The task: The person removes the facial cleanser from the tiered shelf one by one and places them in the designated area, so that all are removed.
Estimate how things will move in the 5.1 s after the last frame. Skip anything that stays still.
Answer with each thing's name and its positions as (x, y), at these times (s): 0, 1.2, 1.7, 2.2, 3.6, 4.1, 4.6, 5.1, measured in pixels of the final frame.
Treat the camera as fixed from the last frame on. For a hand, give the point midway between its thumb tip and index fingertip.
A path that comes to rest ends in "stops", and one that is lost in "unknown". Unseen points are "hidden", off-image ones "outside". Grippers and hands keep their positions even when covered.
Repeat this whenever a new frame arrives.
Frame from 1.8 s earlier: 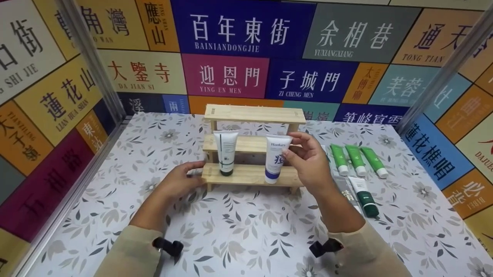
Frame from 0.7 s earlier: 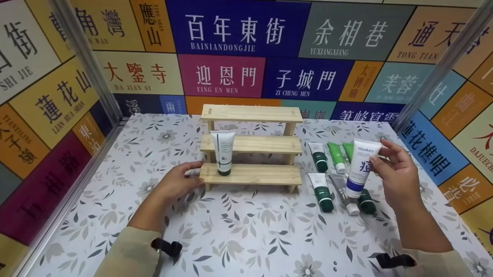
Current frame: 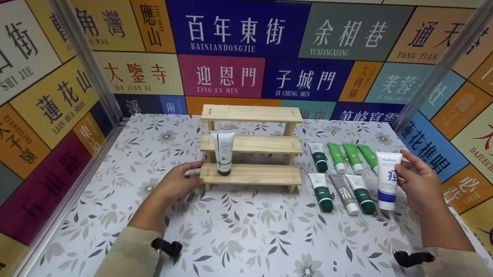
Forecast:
white cleanser tube with blue band: (388, 179) (380, 194) stops
right hand: (400, 153) (386, 168) (388, 172) (389, 173) (305, 152) (267, 150) (250, 141) (243, 135)

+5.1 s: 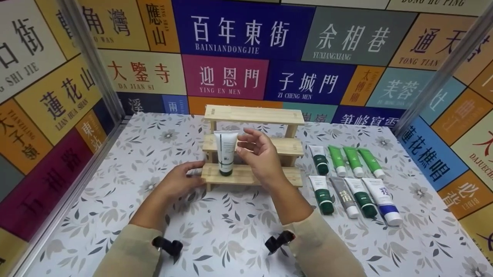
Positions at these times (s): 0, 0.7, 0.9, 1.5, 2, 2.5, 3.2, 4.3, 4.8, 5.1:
white cleanser tube with green cross lines and green cap: (226, 153) (226, 153) (226, 153) (230, 153) (257, 156) (297, 158) (354, 164) (412, 183) (405, 194) (406, 199)
right hand: (246, 136) (238, 134) (238, 134) (244, 136) (273, 138) (313, 141) (374, 145) (425, 159) (415, 169) (412, 174)

